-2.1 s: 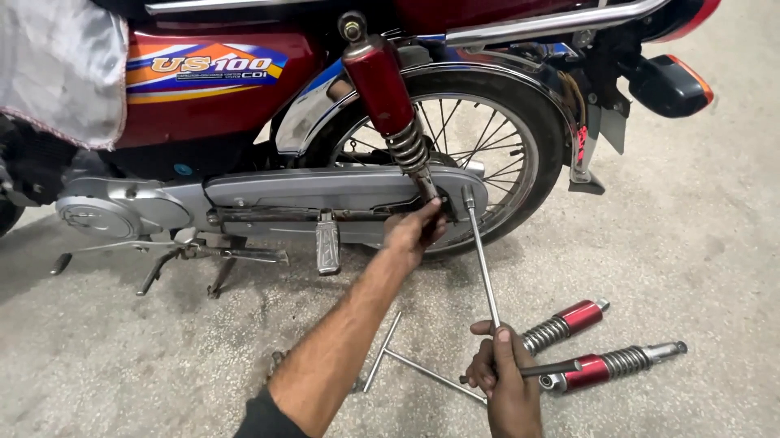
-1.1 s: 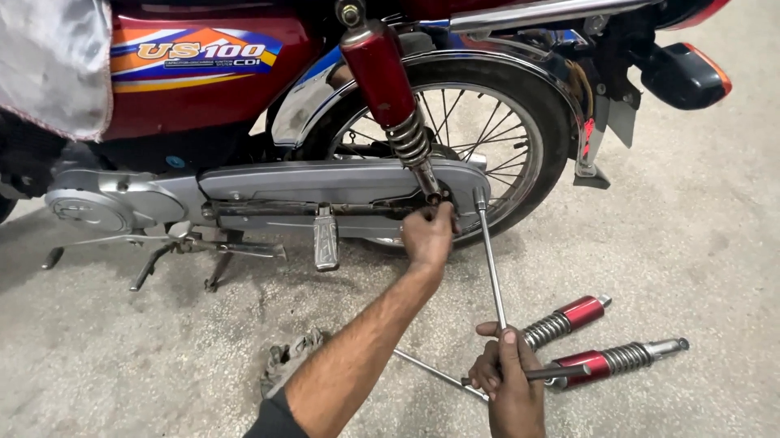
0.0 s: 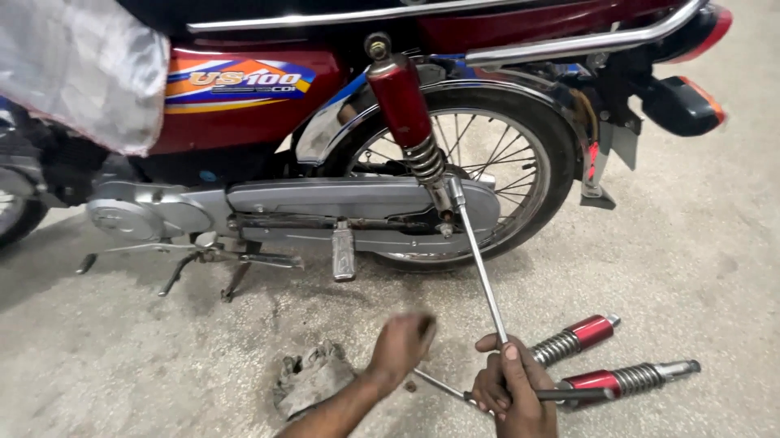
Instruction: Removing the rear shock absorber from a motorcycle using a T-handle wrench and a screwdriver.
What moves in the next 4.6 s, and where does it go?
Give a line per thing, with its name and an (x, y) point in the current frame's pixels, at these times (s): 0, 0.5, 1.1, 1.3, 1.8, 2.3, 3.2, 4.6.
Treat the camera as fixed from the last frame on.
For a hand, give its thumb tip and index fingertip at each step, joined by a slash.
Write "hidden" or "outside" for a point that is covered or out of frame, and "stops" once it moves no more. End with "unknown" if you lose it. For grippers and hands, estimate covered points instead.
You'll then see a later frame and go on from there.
large T-handle socket wrench: (490, 298) (442, 228) (368, 194) (368, 198) (332, 165) (344, 157) (367, 206) (406, 201)
left hand: (433, 325)/(431, 331) (408, 127)/(412, 111) (323, 256)/(411, 149) (330, 292)/(403, 172) (377, 282)/(419, 259) (396, 295)/(460, 232) (431, 199)/(409, 176) (443, 184)/(429, 171)
right hand: (509, 346)/(475, 348) (463, 269)/(424, 279) (390, 192)/(342, 238) (389, 205)/(395, 163) (416, 145)/(453, 127) (396, 147)/(438, 127) (365, 382)/(331, 322) (370, 433)/(368, 328)

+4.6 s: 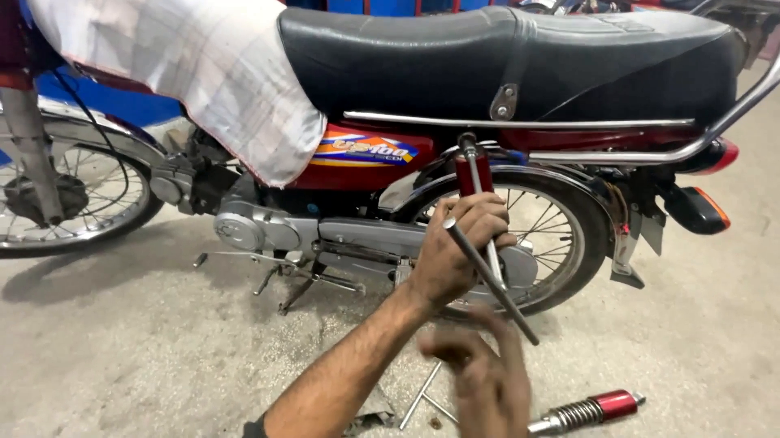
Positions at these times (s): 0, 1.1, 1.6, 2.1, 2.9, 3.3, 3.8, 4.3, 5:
large T-handle socket wrench: (490, 249) (493, 241) (467, 259) (481, 251) (487, 247) (478, 250) (480, 251) (481, 246) (475, 241)
left hand: (517, 242)/(507, 233) (520, 246)/(511, 233) (495, 241)/(489, 231) (507, 231)/(500, 220) (507, 220)/(499, 213) (500, 217)/(494, 211) (501, 217)/(493, 208) (503, 214)/(493, 201) (489, 184)/(477, 160)
right hand: (478, 366)/(475, 314) (475, 277)/(468, 300) (462, 303)/(458, 291) (453, 298)/(444, 306) (493, 307)/(537, 297) (453, 307)/(474, 295) (461, 290)/(461, 283) (441, 282)/(445, 261) (489, 267)/(470, 282)

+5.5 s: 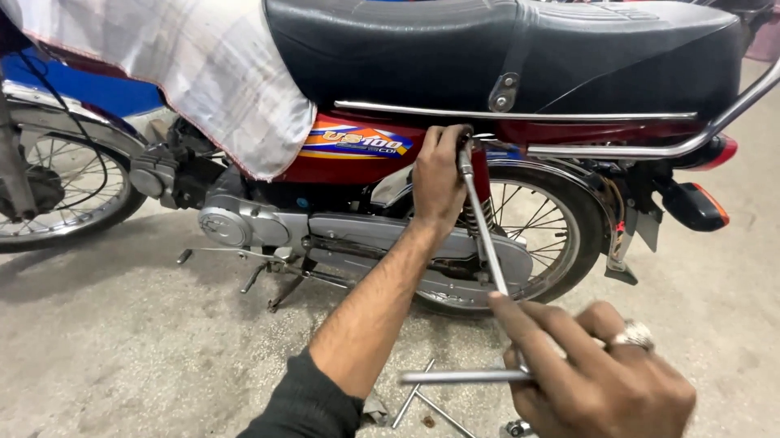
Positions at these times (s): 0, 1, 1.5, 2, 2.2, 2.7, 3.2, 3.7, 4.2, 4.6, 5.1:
large T-handle socket wrench: (492, 262) (536, 367) (524, 363) (534, 357) (539, 357) (535, 352) (512, 371) (460, 404) (456, 380) stops
left hand: (471, 142)/(468, 127) (463, 128)/(467, 153) (481, 133)/(458, 135) (479, 135)/(466, 136) (480, 135)/(463, 135) (480, 142)/(465, 138) (453, 375)/(452, 380) (412, 419)/(423, 410) (447, 390)/(453, 383) (473, 272)/(468, 247) (460, 262)/(469, 229)
right hand: (534, 331)/(494, 288) (559, 391)/(538, 382) (556, 392)/(534, 384) (562, 400)/(541, 392) (561, 401)/(540, 392) (554, 400)/(536, 393) (543, 429)/(521, 423) outside (479, 428)/outside (504, 269)/(506, 268) (484, 222)/(486, 233)

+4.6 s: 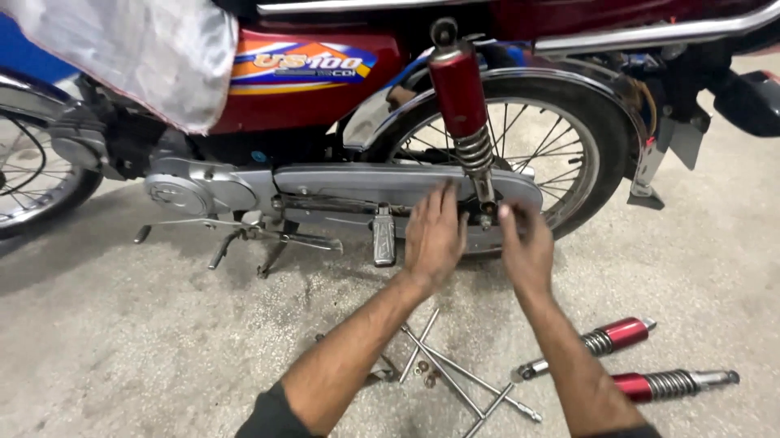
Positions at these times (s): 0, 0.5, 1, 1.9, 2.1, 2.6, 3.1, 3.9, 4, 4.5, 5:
worn red shock absorber: (466, 119) (467, 113) (468, 114) (463, 113) (464, 110) (463, 121) (459, 99) (455, 103) (457, 102) (450, 102) (447, 103)
left hand: (467, 217)/(459, 187) (453, 205)/(461, 165) (461, 217)/(458, 164) (464, 218)/(458, 167) (464, 217)/(458, 166) outside outside outside outside outside outside
right hand: (502, 210)/(505, 207) (476, 154)/(481, 166) (472, 144)/(475, 146) (473, 143)/(478, 145) (472, 142)/(481, 144) (439, 24)/(446, 40) (433, 28)/(436, 60) (431, 33)/(437, 58) (431, 35)/(438, 58) (425, 41)/(433, 58) (421, 44)/(433, 54)

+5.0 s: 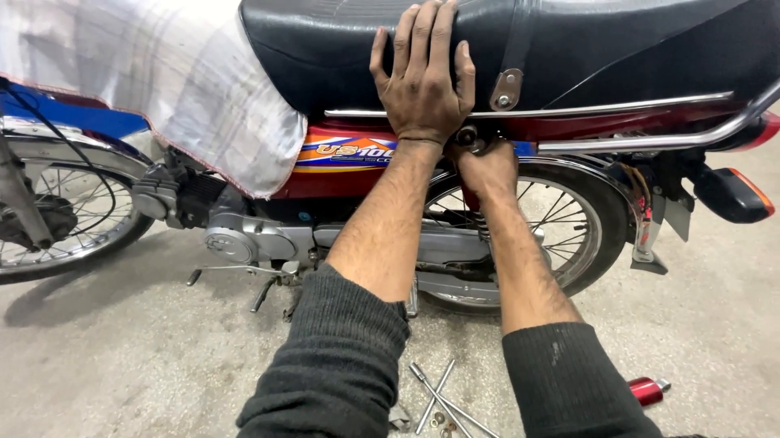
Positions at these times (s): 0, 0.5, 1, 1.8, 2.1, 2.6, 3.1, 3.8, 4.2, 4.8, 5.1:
worn red shock absorber: (472, 198) (473, 199) (473, 199) (485, 183) (488, 191) (486, 192) (483, 191) (482, 194) (482, 194) (482, 196) (488, 200)
left hand: (464, 44)/(452, 1) (465, 43)/outside (463, 44)/(453, 0) (472, 61)/(452, 16) (479, 179)/(460, 147) (526, 203)/(495, 190) (521, 204)/(501, 200) (524, 215)/(507, 206) (520, 206)/(508, 205) (463, 226)/(460, 219) (479, 256)/(472, 230)
right hand: (449, 146)/(458, 151) (450, 147)/(459, 154) (449, 145)/(459, 153) (461, 174)/(474, 169) (489, 185)/(486, 182) (500, 240)/(506, 211) (492, 273)/(514, 233) (482, 275)/(510, 234) (481, 280)/(510, 234) (508, 241)/(515, 229) (479, 224)/(479, 232)

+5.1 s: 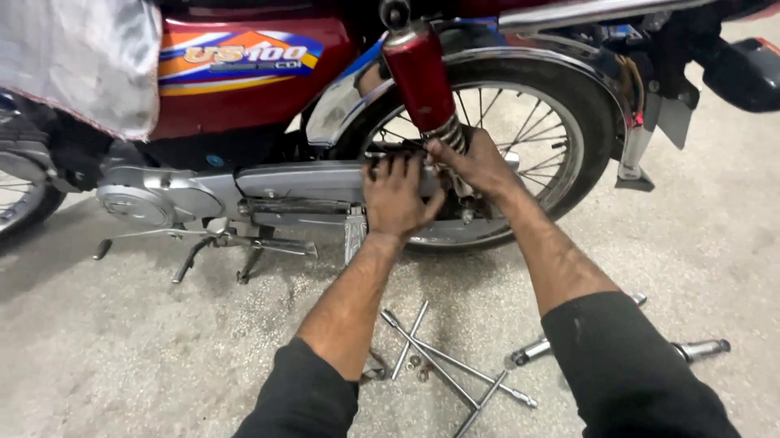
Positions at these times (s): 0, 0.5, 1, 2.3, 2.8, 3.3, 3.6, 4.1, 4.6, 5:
left hand: (434, 187)/(422, 156) (442, 200)/(421, 152) (417, 154)/(391, 140) (409, 154)/(400, 146) (408, 156)/(403, 150) (409, 157)/(407, 157) (410, 158)/(408, 158) (409, 156)/(403, 158) (451, 297)/(435, 270) (443, 318)/(442, 328)
right hand: (422, 146)/(428, 157) (417, 138)/(412, 130) (421, 126)/(424, 122) (428, 127)/(427, 128) (423, 121)/(438, 128) (428, 121)/(435, 132) (432, 121)/(433, 138) (427, 118)/(440, 119) (450, 258)/(442, 261) (462, 307)/(459, 310)

